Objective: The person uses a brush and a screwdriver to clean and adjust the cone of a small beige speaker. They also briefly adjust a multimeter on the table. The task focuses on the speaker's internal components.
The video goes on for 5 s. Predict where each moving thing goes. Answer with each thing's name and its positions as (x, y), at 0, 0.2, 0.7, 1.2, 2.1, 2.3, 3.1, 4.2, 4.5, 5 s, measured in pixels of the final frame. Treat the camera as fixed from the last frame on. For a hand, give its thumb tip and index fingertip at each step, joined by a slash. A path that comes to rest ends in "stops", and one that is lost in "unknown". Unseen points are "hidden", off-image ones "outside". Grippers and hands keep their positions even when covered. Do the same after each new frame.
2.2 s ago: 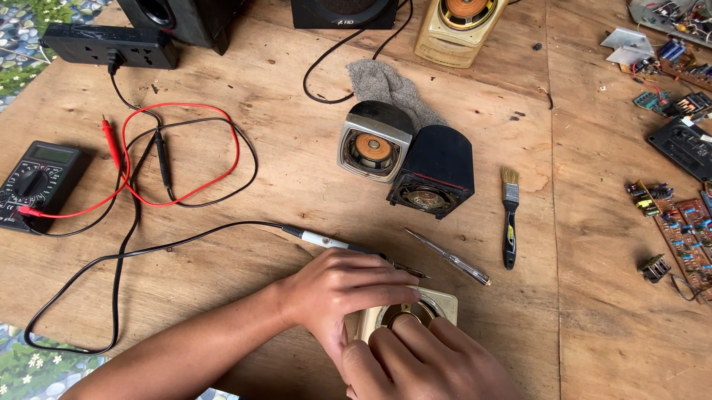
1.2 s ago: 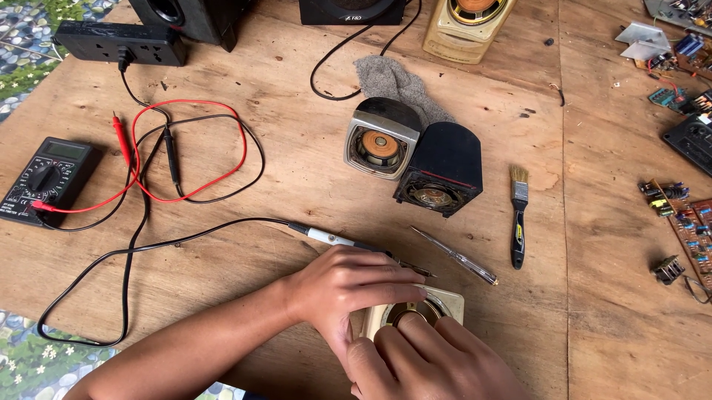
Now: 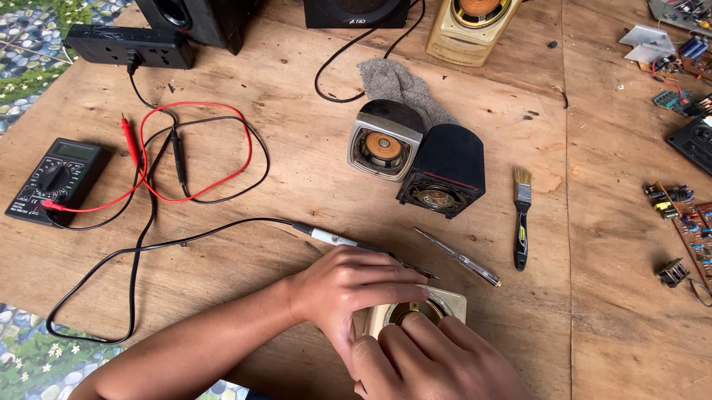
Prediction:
left hand: (381, 372)/(424, 295) (382, 374)/(424, 294) (384, 369)/(423, 294) (379, 383)/(423, 295) (387, 368)/(421, 290) (379, 375)/(420, 290) (370, 378)/(418, 294) (391, 335)/(422, 290) (392, 338)/(424, 290) (399, 320)/(425, 290)
right hand: (369, 354)/(375, 346) (369, 354)/(372, 345) (368, 357)/(369, 340) (374, 357)/(378, 350) (364, 361)/(388, 370) (362, 362)/(393, 368) (374, 338)/(374, 376) (379, 343)/(374, 351) (371, 343)/(374, 351) (380, 342)/(375, 344)

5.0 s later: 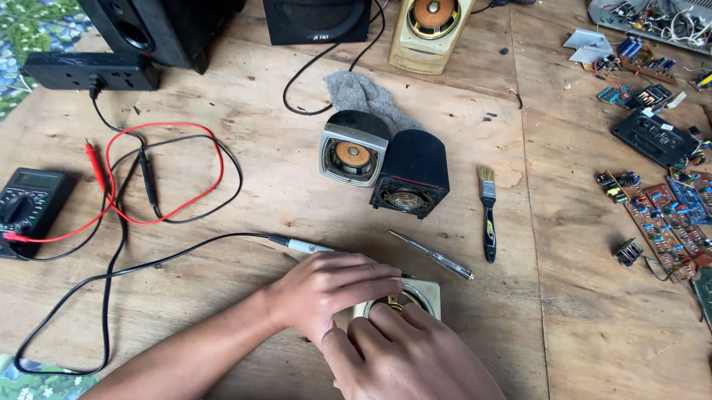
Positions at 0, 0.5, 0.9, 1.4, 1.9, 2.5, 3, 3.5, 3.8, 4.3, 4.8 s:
left hand: (374, 318)/(398, 288) (375, 317)/(399, 288) (374, 314)/(402, 288) (376, 314)/(402, 287) (375, 326)/(401, 285) (372, 308)/(398, 286) (349, 386)/(398, 288) (375, 356)/(399, 285) (376, 349)/(400, 288) (374, 361)/(400, 287) (375, 348)/(399, 287)
right hand: (356, 341)/(352, 344) (356, 347)/(355, 345) (364, 343)/(355, 348) (367, 341)/(354, 344) (359, 348)/(354, 339) (363, 337)/(355, 349) (357, 358)/(359, 340) (353, 363)/(360, 338) (352, 367)/(359, 342) (356, 367)/(361, 341) (351, 362)/(359, 341)

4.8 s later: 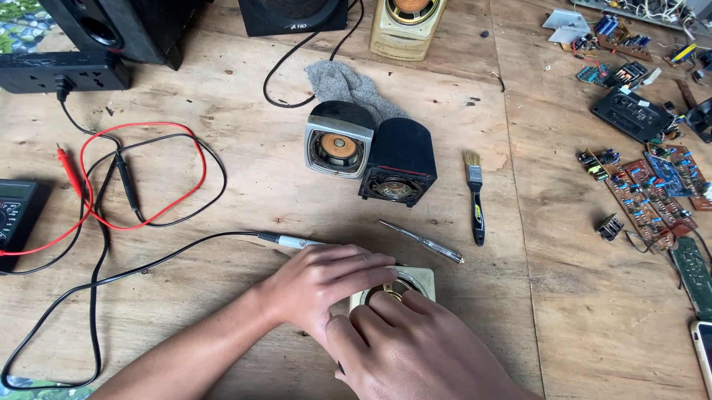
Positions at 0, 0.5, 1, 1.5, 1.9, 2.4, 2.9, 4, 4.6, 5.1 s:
black-handled screwdriver: (340, 367) hidden hidden hidden hidden (462, 257) (493, 240) (444, 280) (439, 275) (436, 276)
left hand: (371, 337)/(391, 276) (369, 313)/(393, 275) (363, 296)/(395, 278) (368, 287)/(397, 276) (365, 285)/(394, 272) (373, 365)/(396, 267) (371, 363)/(395, 251) (369, 362)/(396, 231) stops
right hand: (349, 353)/(355, 331) (348, 345)/(354, 335) (353, 326)/(354, 339) (359, 322)/(359, 347) (362, 325)/(364, 340) (458, 277)/(474, 248) (549, 225)/(525, 225) (482, 299)/(481, 264) (464, 290)/(472, 262) (453, 286)/(463, 258)

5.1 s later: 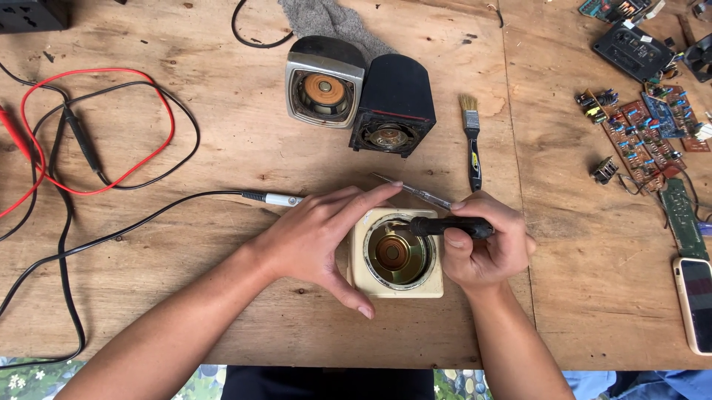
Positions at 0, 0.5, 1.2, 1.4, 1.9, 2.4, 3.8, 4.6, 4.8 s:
black-handled screwdriver: (437, 227) (433, 231) (431, 230) (428, 231) (420, 231) (424, 237) (424, 231) stops
right hand: (457, 236)/(465, 206) (446, 250)/(455, 206) (449, 246)/(448, 204) (452, 247)/(456, 208) (442, 243)/(444, 205) (447, 244)/(444, 208) (437, 242)/(447, 201) (437, 232)/(449, 204) (437, 233)/(451, 198)

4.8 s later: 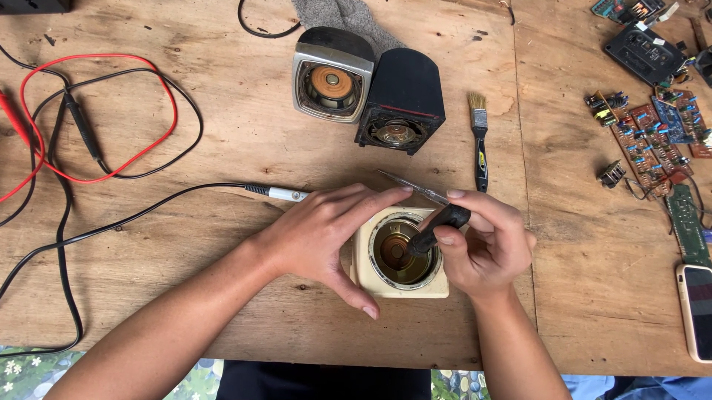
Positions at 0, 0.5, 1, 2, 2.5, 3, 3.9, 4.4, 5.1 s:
right hand: (446, 234)/(460, 199) (443, 236)/(469, 207) (449, 231)/(475, 198) (445, 240)/(470, 212) (449, 234)/(478, 204) (450, 232)/(480, 201) (449, 239)/(473, 211) stops

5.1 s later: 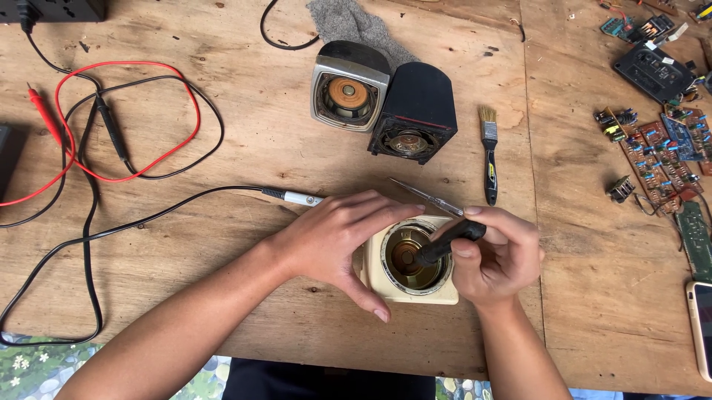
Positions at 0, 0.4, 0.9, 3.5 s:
right hand: (462, 245)/(480, 217) (466, 244)/(489, 219) (441, 244)/(476, 218) (438, 241)/(470, 211)

